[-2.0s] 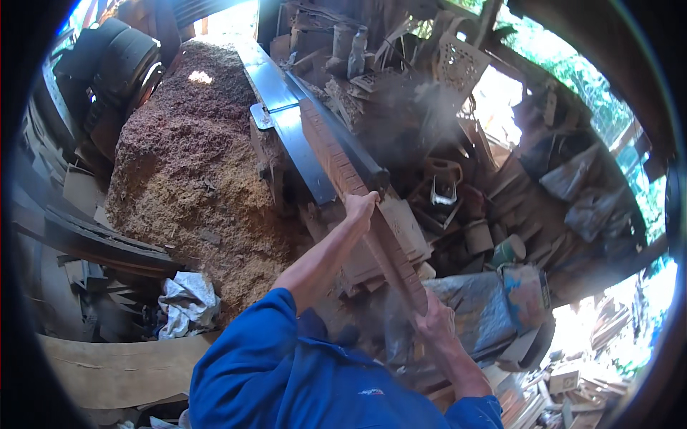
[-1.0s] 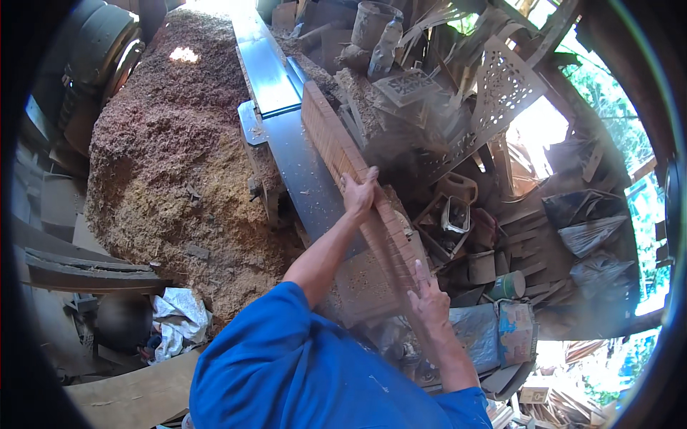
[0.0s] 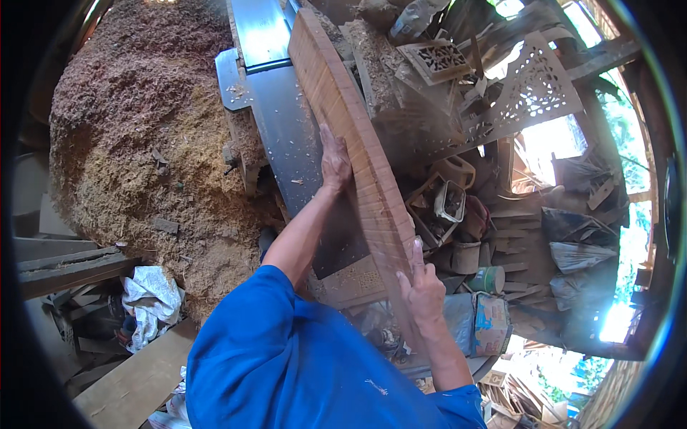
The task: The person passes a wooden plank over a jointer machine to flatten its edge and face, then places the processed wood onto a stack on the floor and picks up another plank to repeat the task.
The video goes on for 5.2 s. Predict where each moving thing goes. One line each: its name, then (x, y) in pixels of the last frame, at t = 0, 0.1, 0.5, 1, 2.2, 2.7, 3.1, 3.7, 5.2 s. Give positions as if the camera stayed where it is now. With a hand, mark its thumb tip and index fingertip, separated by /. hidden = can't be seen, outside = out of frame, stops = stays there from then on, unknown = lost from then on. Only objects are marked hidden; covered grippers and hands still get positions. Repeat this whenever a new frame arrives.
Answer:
long reddish-brown wooden plank: (366, 177) (362, 167) (357, 149) (348, 125) (304, 57) (302, 42) (302, 43) (293, 32) (309, 48)
right hand: (400, 277)/(418, 242) (399, 271)/(417, 235) (391, 246)/(409, 207) (377, 208)/(394, 165) (317, 59)/(331, 29) (309, 42)/(324, 12) (342, 109)/(356, 62) (328, 72)/(340, 32) (364, 149)/(374, 99)

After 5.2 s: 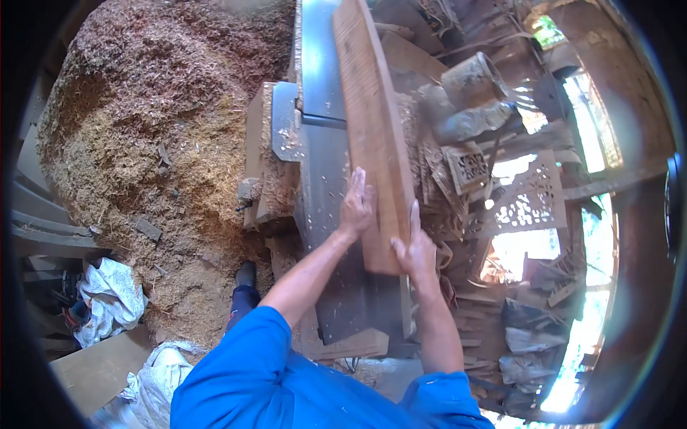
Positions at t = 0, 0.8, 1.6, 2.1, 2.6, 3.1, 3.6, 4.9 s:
long reddish-brown wooden plank: (372, 123) (382, 271) (385, 246) (382, 213) (376, 194) (374, 177) (367, 143) (373, 139)
right hand: (393, 240)/(419, 201) (397, 416)/(418, 400) (390, 281)/(415, 243) (387, 245)/(412, 205) (385, 210)/(407, 171) (377, 159)/(398, 121) (373, 113)/(388, 76) (386, 208)/(409, 167)

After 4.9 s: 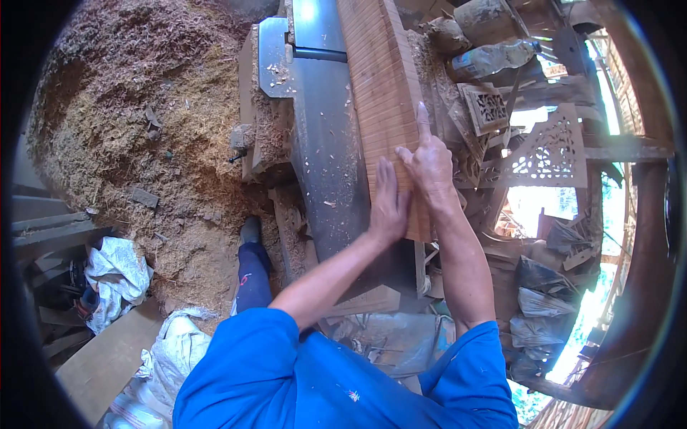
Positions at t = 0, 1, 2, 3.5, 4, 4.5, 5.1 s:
long reddish-brown wooden plank: (381, 70) (365, 27) (356, 5) outside (388, 101) (404, 251) (399, 219)
left hand: (406, 189)/(385, 161) (420, 146)/(384, 119) (398, 60)/(371, 51) (364, 162)/(361, 126) (387, 133)/(376, 106) (394, 184)/(371, 157) (380, 168)/(364, 143)
right hand: (398, 149)/(425, 101) (388, 84)/(410, 45) (375, 21)/outside (367, 8)/outside (407, 238)/(434, 198) (405, 381)/(424, 364) (402, 246)/(432, 204)

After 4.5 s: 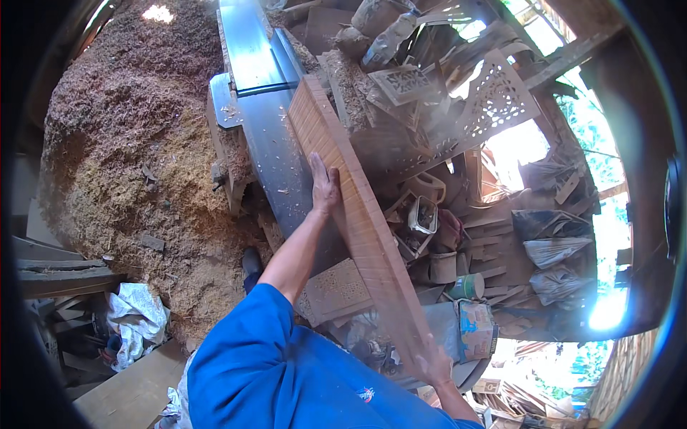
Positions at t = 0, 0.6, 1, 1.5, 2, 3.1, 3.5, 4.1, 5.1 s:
long reddish-brown wooden plank: (362, 220) (344, 191) (336, 169) (332, 157) (327, 148) (322, 136) (321, 129) (314, 112) (303, 95)
left hand: (334, 167)/(315, 154) (321, 159)/(306, 145) (312, 132)/(299, 122) (309, 119)/(296, 112) unknown
right hand: (415, 359)/(428, 334) (352, 211)/(359, 165) (341, 181)/(348, 138) (335, 166)/(343, 122) (330, 153)/(337, 112) (315, 117)/(321, 83) (310, 103)/(316, 71) (302, 90)/(310, 57) (297, 58)/(297, 38)

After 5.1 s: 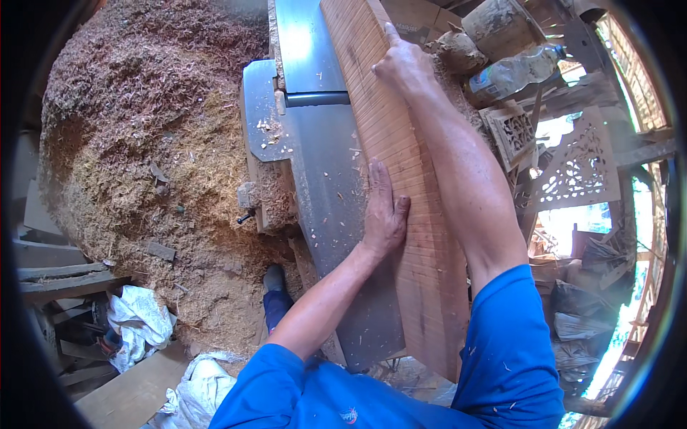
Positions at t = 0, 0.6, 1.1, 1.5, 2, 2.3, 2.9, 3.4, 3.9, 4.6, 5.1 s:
long reddish-brown wooden plank: (393, 123) (398, 148) (413, 161) (413, 149) (408, 136) (405, 126) (403, 121) (389, 117) (380, 92) (369, 73) (364, 61)
left hand: (408, 195)/(380, 162) (395, 182)/(369, 154) (403, 179)/(376, 152) unknown
right hand: (391, 59)/(392, 26) (431, 304)/(462, 253) (435, 329)/(470, 291) (433, 302)/(470, 258) (431, 275)/(464, 223) (425, 252)/(459, 200) (423, 215)/(455, 161) (419, 191)/(449, 135) (411, 165)/(443, 112) (402, 128)/(430, 78) (395, 101)/(420, 54)

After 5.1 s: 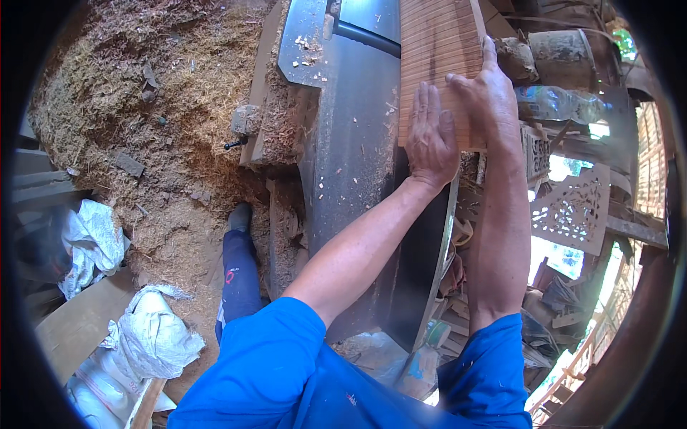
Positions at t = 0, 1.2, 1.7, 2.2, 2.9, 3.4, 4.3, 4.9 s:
long reddish-brown wooden plank: (438, 24) (435, 9) (433, 2) outside outside outside (527, 210) (547, 398)
left hand: (447, 111)/(431, 87) (446, 58)/(431, 43) (443, 40)/(429, 27) (440, 22)/(428, 13) (439, 7)/(426, 0) (471, 42)/(448, 9) (417, 65)/(457, 97) unknown
right hand: (451, 75)/(492, 44) (451, 34)/outside (458, 22)/outside (446, 1)/outside outside outside outside/(553, 410) outside

